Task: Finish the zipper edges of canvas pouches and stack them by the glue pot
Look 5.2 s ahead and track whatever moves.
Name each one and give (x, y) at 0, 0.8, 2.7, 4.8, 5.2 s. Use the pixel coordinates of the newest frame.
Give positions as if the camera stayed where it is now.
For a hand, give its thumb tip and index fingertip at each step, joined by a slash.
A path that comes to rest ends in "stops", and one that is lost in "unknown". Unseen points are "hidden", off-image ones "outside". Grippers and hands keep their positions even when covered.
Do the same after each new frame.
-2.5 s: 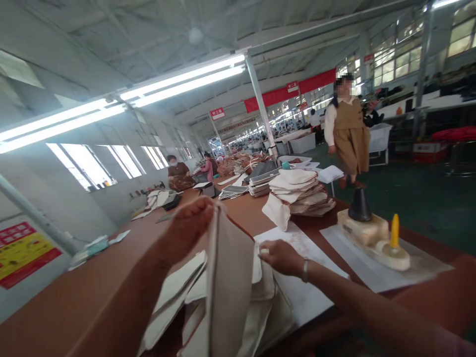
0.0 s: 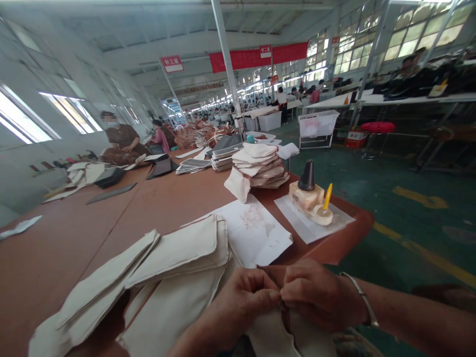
cream canvas pouch with brown zipper: (286, 329) (296, 327) (288, 319) (272, 307) (272, 314)
left hand: (286, 296)/(278, 306) (287, 296)/(280, 306) (262, 313)/(269, 309) (260, 332)/(254, 310) (278, 332)/(260, 310)
right hand: (295, 311)/(291, 315) (285, 291)/(289, 301) (286, 302)/(286, 308) (294, 279)/(279, 262) (279, 313)/(282, 295)

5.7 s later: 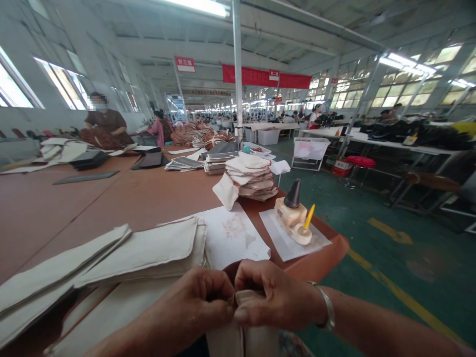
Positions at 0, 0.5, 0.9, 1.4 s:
right hand: (237, 318)/(243, 301) (243, 303)/(243, 302) (242, 306)/(237, 305) (247, 327)/(250, 335)

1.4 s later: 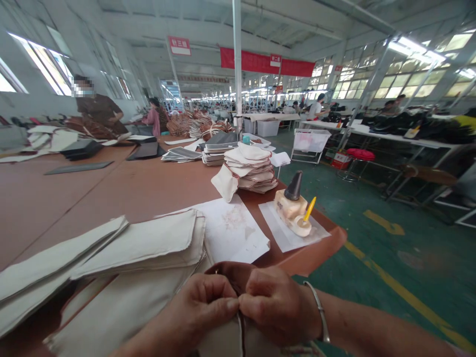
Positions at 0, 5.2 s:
cream canvas pouch with brown zipper: (238, 332) (198, 201)
cream canvas pouch with brown zipper: (141, 243) (262, 326)
left hand: (242, 308)/(230, 324) (98, 212)/(97, 207)
right hand: (248, 323)/(252, 331) (234, 257)/(232, 263)

